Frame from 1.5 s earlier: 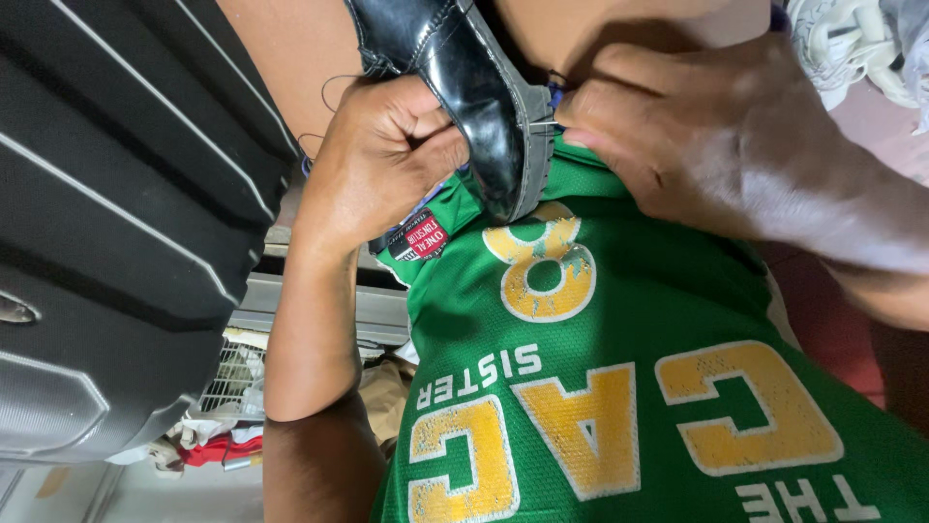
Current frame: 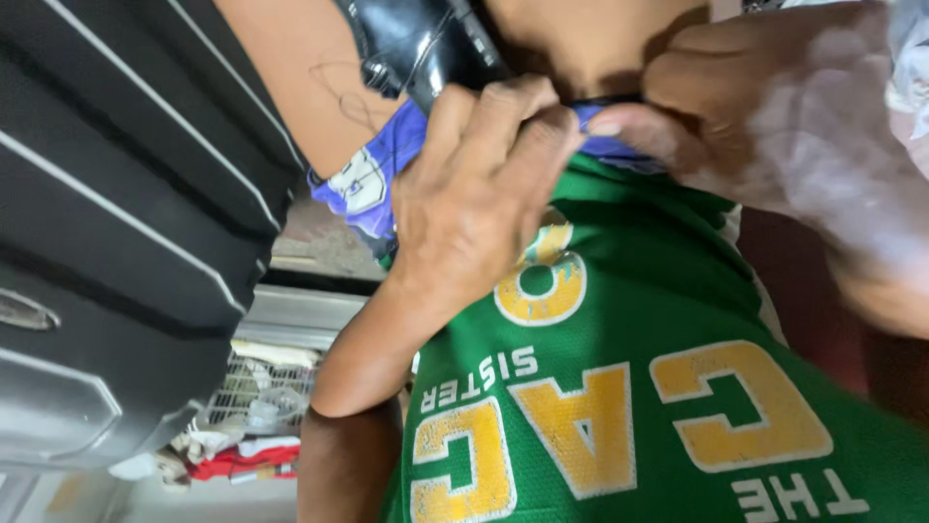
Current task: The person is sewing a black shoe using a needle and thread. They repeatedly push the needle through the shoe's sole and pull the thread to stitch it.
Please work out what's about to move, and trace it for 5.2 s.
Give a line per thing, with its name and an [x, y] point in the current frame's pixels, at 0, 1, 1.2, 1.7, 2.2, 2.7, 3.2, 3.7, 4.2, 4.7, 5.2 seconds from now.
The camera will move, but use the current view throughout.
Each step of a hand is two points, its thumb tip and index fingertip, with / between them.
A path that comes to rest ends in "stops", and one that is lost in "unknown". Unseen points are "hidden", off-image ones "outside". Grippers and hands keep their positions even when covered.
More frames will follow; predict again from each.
black leather heeled shoe: [443, 51] [454, 57] [451, 60] [449, 54] [444, 52] [478, 79] [479, 77] [481, 76] [470, 75] [471, 77] [483, 77]
wooden-handled stitching awl: hidden [609, 141] [607, 131] [591, 109] [629, 113] [674, 118] [601, 132] [641, 142] [616, 105] [622, 116] [629, 133]
black thread: [337, 90] [365, 83] [368, 81] [368, 79] [364, 84] [369, 85] [374, 80] [341, 120] [344, 114] stops
left hand: [572, 150]/[559, 126] [574, 202]/[568, 41] [581, 207]/[542, 12] [581, 214]/[522, 29] [580, 201]/[503, 23] [440, 159]/[454, 133] [376, 150]/[354, 200] [470, 144]/[462, 121] [472, 138]/[425, 173] [458, 150]/[451, 148] [488, 138]/[473, 132]
right hand: [617, 146]/[701, 127] [567, 168]/[591, 147] [569, 146]/[600, 139] [548, 156]/[579, 147] [678, 108]/[665, 77] [624, 161]/[638, 80] [529, 184]/[546, 89] [609, 177]/[596, 58] [578, 126]/[593, 105] [589, 149]/[605, 127] [605, 155]/[592, 142]

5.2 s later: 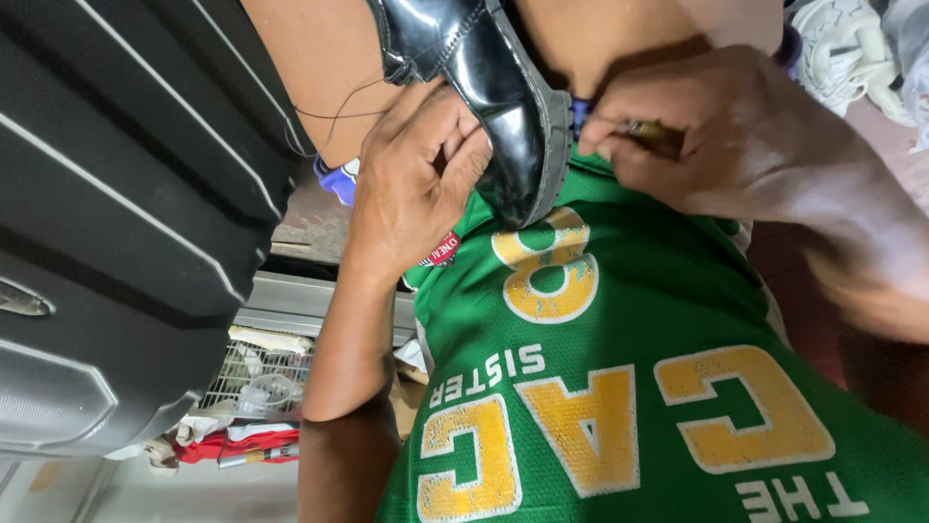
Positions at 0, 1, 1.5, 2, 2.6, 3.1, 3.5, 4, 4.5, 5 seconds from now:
black leather heeled shoe: [482, 73] [461, 72] [408, 115] [405, 126] [426, 117] [446, 112] [450, 110] [460, 106] [450, 105] [450, 104]
wooden-handled stitching awl: [633, 128] hidden hidden [507, 170] [514, 164] [527, 159] [538, 155] [550, 151] stops
black thread: [343, 108] [332, 116] [306, 138] [307, 136] [316, 131] [326, 133] [331, 134] [347, 126] stops
left hand: [487, 135]/[471, 129] [494, 152]/[468, 155] [446, 169]/[417, 180] [444, 188]/[430, 180] [461, 184]/[445, 173] [486, 175]/[464, 170] [488, 162]/[469, 157] [497, 146]/[490, 143] [506, 155]/[495, 140] [497, 156]/[489, 150]
right hand: [608, 151]/[595, 138] [549, 59]/[561, 109] outside/[656, 8] [580, 171]/[528, 161] [580, 169]/[535, 154] [577, 166]/[542, 151] [564, 162]/[542, 152] [561, 156]/[562, 150] [569, 150]/[560, 143] [570, 151]/[555, 141]

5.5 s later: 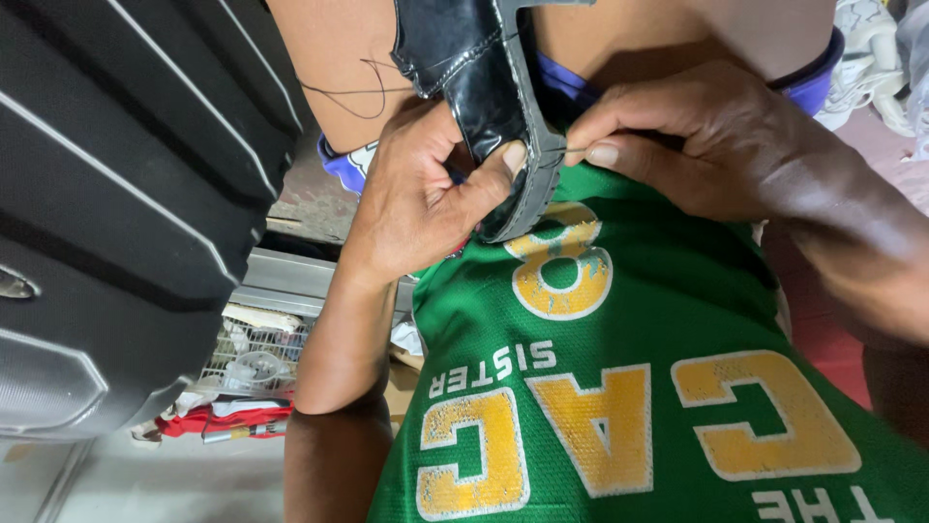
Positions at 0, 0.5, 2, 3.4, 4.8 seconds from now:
black leather heeled shoe: [479, 84] [480, 91] [492, 84] [494, 88] [491, 66]
wooden-handled stitching awl: [575, 154] [575, 158] [566, 144] [563, 152] [635, 106]
black thread: [363, 92] [367, 94] [371, 93] [360, 98] [351, 60]
left hand: [518, 152]/[510, 136] [519, 156]/[508, 148] [528, 141]/[514, 148] [505, 163]/[509, 128] [345, 155]/[333, 131]
right hand: [594, 153]/[575, 143] [598, 155]/[580, 151] [589, 149]/[588, 147] [598, 148]/[603, 154] [610, 112]/[602, 101]

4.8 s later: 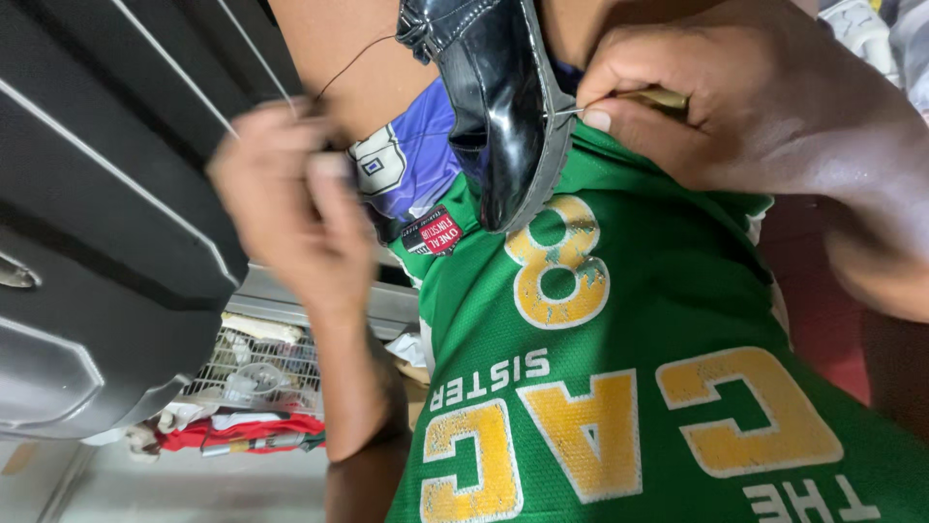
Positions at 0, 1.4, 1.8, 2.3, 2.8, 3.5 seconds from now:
black leather heeled shoe: [486, 65] [492, 55] [489, 59] [484, 39] [511, 45] [522, 1]
wooden-handled stitching awl: [627, 102] [606, 124] [570, 128] hidden hidden hidden
black thread: [351, 61] [353, 52] [347, 46] [361, 19] [384, 42] [405, 35]
left hand: [346, 153]/[335, 130] [487, 127]/[500, 127] [490, 133]/[505, 134] [489, 139]/[493, 150] [515, 135]/[537, 124] [619, 107]/[615, 95]
right hand: [602, 108]/[595, 98] [598, 135]/[590, 120] [588, 138]/[590, 125] [592, 143]/[607, 121] [610, 143]/[679, 94] [641, 139]/[696, 107]

